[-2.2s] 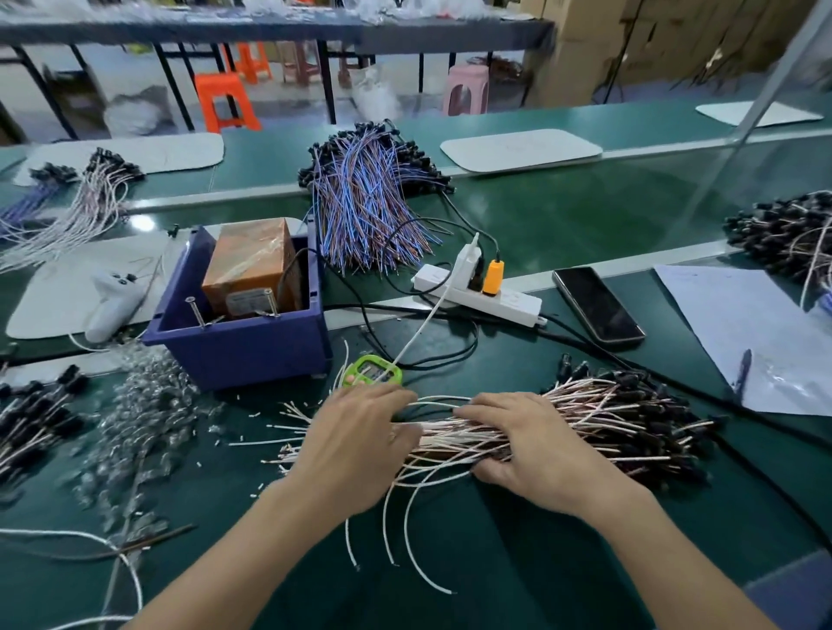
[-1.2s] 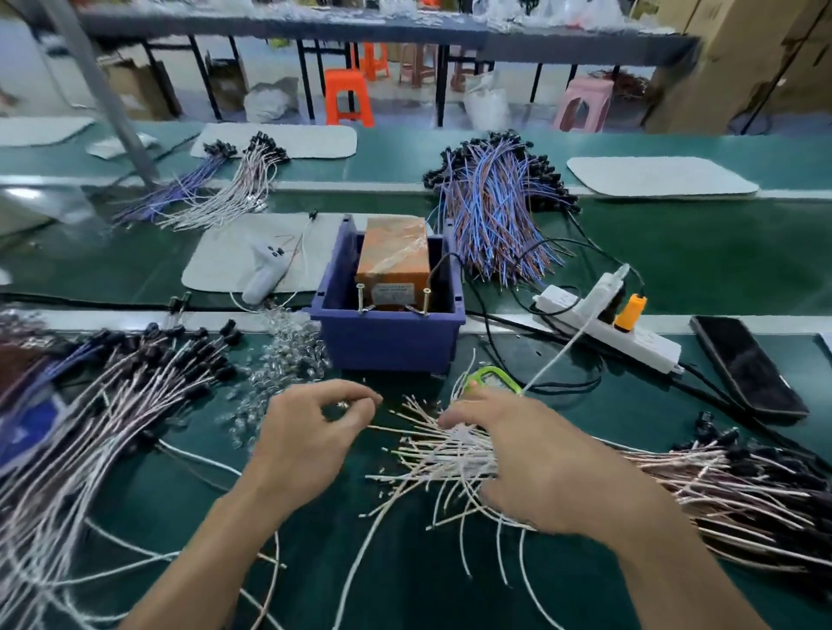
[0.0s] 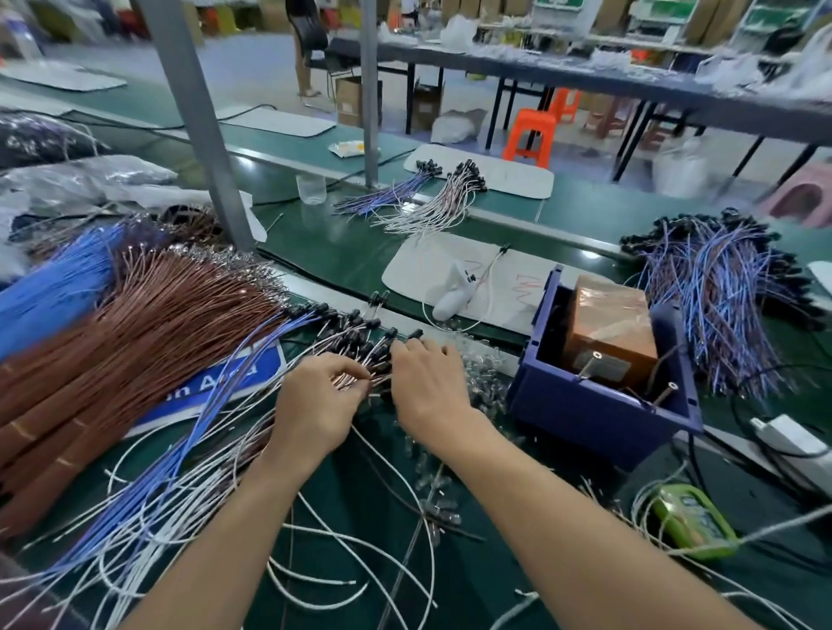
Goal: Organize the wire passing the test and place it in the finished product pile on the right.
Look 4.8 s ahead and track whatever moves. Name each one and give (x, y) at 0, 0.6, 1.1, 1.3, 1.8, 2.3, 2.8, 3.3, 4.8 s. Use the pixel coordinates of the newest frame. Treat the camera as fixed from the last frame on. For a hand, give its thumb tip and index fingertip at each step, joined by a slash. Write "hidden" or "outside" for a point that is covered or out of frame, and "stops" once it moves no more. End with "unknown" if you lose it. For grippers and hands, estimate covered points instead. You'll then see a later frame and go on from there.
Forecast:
white and brown wire with black socket: (380, 369) (480, 358) (613, 491) (640, 479) (662, 490) (625, 482) (621, 494) (670, 511) (642, 502)
left hand: (365, 384)/(370, 378) (413, 364)/(427, 348) (562, 452)/(574, 460) (616, 472)/(636, 477) (622, 472)/(626, 490) (604, 469)/(611, 487) (607, 497)/(594, 495) (575, 464)/(576, 450) (603, 456)/(613, 461)
right hand: (406, 397)/(397, 360) (519, 365)/(505, 391) (649, 538)/(612, 502) (639, 482)/(632, 479) (633, 482)/(644, 483) (627, 479)/(632, 492) (639, 490)/(623, 492) (709, 493)/(701, 508) (655, 473)/(643, 479)

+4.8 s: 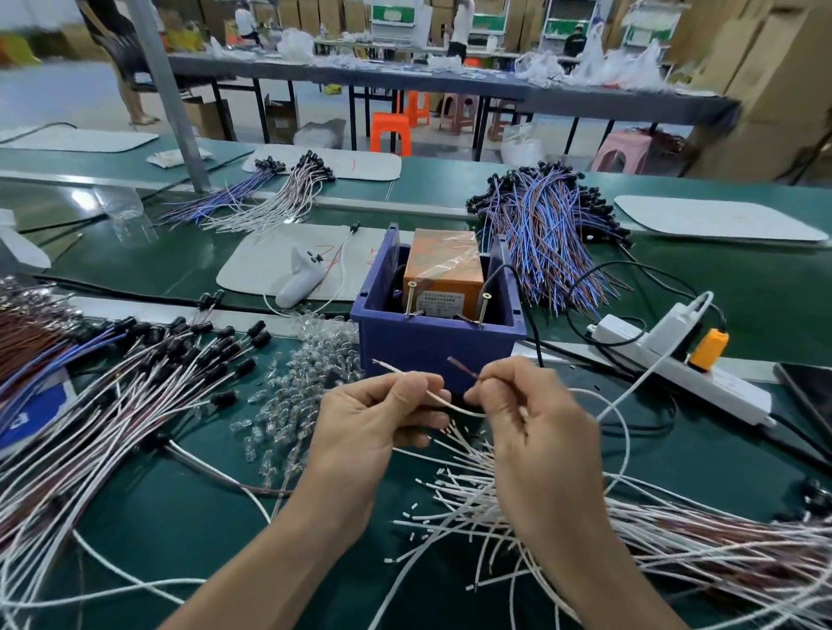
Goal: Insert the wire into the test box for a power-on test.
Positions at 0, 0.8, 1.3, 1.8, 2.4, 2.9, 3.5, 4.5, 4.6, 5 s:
white and brown wire with black socket: (474, 413) (488, 381) (481, 378) (489, 366) (488, 360) (489, 363) (520, 423) (563, 409) (572, 411) (678, 457)
left hand: (422, 377)/(442, 383) (393, 357)/(422, 370) (397, 346)/(424, 366) (403, 346)/(430, 361) (400, 340)/(429, 356) (394, 336)/(422, 354) (391, 320)/(397, 369) (463, 391)/(455, 394) (477, 398)/(461, 385) (648, 451)/(658, 470)
right hand: (484, 382)/(474, 392) (496, 353)/(512, 359) (505, 345)/(509, 353) (515, 318)/(516, 328) (511, 315)/(513, 327) (508, 326)/(510, 339) (577, 387)/(612, 426) (655, 439)/(630, 441) (655, 444)/(634, 460) (705, 459)/(710, 501)

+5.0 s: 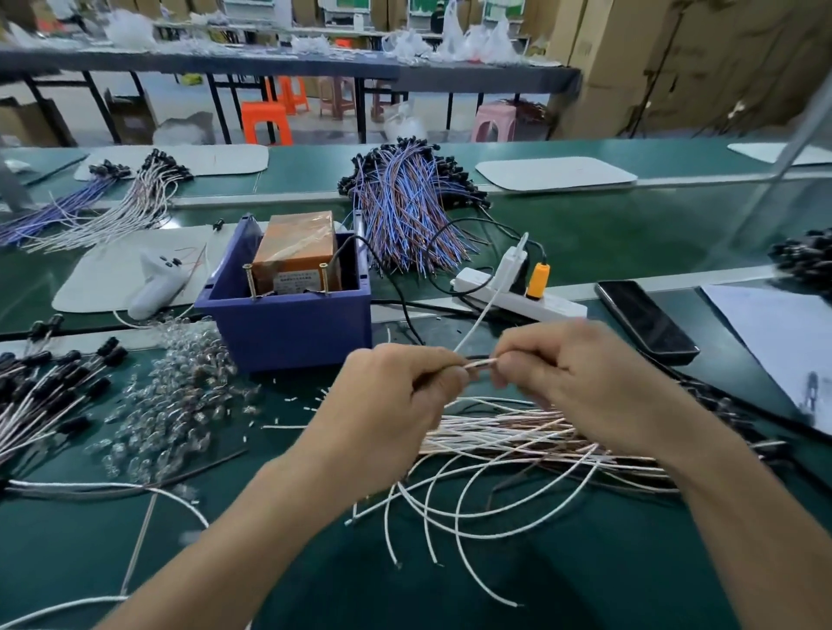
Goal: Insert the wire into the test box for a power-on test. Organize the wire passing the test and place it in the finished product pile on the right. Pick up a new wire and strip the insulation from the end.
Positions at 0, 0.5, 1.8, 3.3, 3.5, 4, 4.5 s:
white and brown wire with black socket: (481, 364) (565, 409) hidden hidden hidden hidden hidden
white and brown wire with black socket: hidden hidden hidden (36, 393) (40, 404) (18, 311) (226, 349)
left hand: (462, 365)/(472, 379) (525, 408)/(490, 429) (474, 447)/(467, 382) (61, 427)/(47, 421) (44, 426)/(45, 409) (16, 438)/outside outside
right hand: (497, 360)/(500, 390) (630, 407)/(620, 398) (517, 422)/(527, 413) (86, 401)/(58, 391) (95, 378)/(56, 367) (103, 234)/(55, 206) (317, 334)/(284, 325)

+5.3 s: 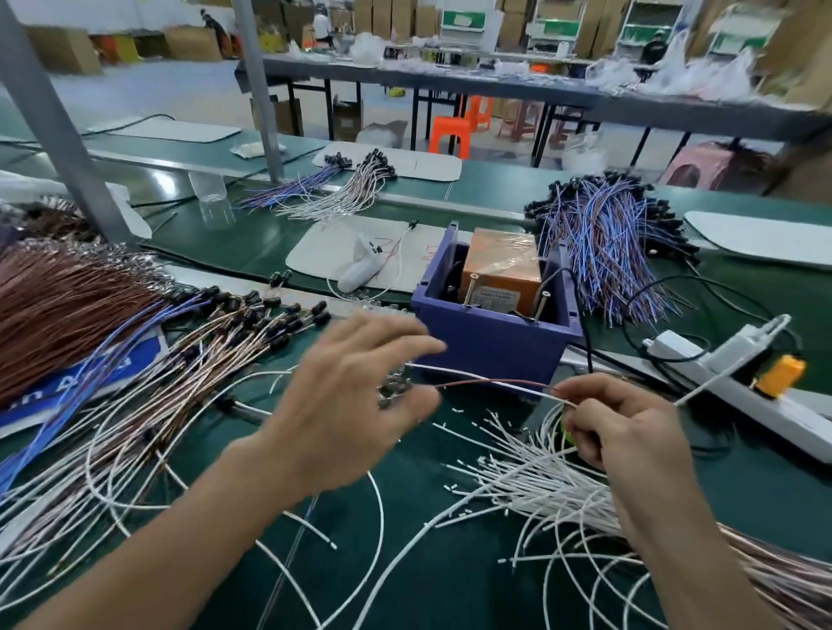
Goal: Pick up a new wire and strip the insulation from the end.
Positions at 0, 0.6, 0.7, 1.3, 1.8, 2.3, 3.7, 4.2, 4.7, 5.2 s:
white and brown wire with black socket: (501, 383) (519, 398) (525, 404) (495, 423) (500, 420) (523, 388) (486, 413) (484, 409) (474, 406) (471, 407)
left hand: (432, 384)/(441, 337) (454, 398)/(465, 380) (460, 408)/(467, 386) (473, 412)/(475, 405) (469, 408)/(477, 405) (433, 375)/(436, 369) (477, 412)/(478, 386) (442, 387)/(440, 369) (433, 374)/(442, 358) (467, 390)/(474, 391)
right hand: (569, 419)/(553, 395) (613, 423)/(588, 413) (598, 426)/(586, 433) (499, 425)/(497, 444) (521, 416)/(526, 431) (558, 400)/(547, 396) (499, 396)/(491, 404) (506, 403)/(494, 417) (495, 410)/(477, 422) (495, 403)/(476, 413)

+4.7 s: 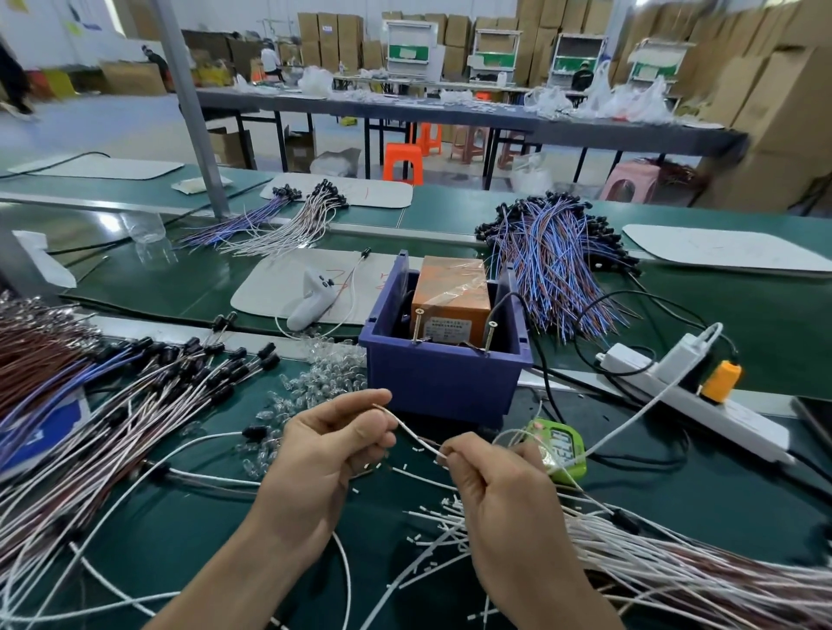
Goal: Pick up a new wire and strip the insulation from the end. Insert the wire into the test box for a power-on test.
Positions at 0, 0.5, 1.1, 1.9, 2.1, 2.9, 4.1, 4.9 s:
white and brown wire with black socket: (429, 448) (425, 451) (452, 429) (469, 418) (468, 421) (469, 412) (397, 438) (429, 472)
left hand: (383, 420)/(392, 399) (418, 434)/(428, 431) (344, 375)/(372, 395) (377, 361)/(374, 410) (380, 361)/(377, 410) (377, 353)/(386, 405) (364, 363)/(372, 363) (262, 343)/(252, 334)
right hand: (449, 452)/(435, 464) (448, 446)/(431, 456) (541, 363)/(546, 377) (508, 356)/(510, 368) (513, 353)/(512, 364) (504, 347)/(503, 357) (395, 487)/(376, 431) (545, 504)/(597, 507)

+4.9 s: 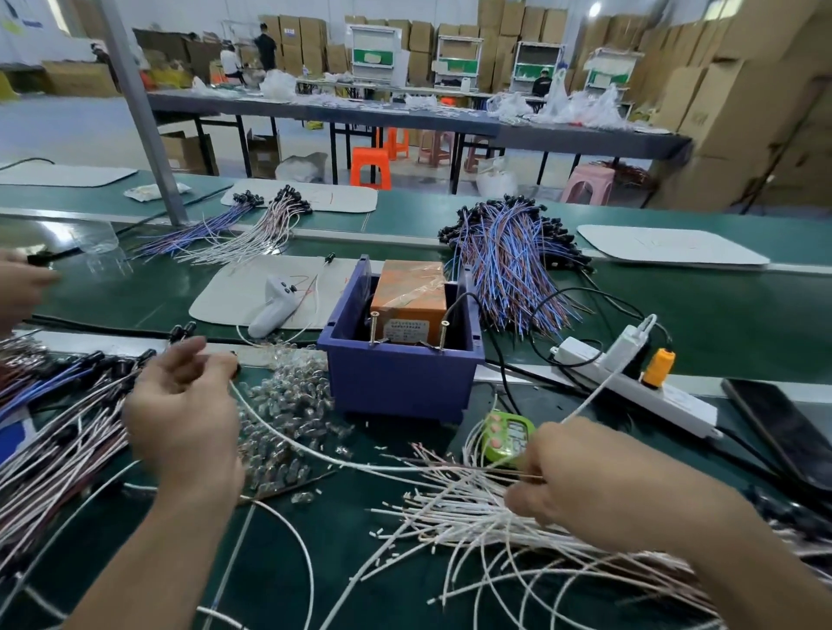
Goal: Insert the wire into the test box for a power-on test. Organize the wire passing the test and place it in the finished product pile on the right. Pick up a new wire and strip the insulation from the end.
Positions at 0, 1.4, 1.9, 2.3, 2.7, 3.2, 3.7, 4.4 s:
white and brown wire with black socket: hidden hidden hidden hidden (183, 400) (184, 375) (353, 348) (442, 407)
left hand: (220, 352)/(209, 343) outside/(639, 491) (598, 543)/(606, 495) (297, 437)/(284, 466) (161, 432)/(190, 422) (168, 388)/(188, 396) (246, 351)/(264, 358) (403, 418)/(410, 412)
right hand: (499, 492)/(547, 491) outside/(636, 474) (625, 582)/(591, 481) (319, 462)/(272, 460) (212, 421)/(198, 419) (235, 382)/(205, 373) (449, 344)/(426, 349) (463, 403)/(465, 414)

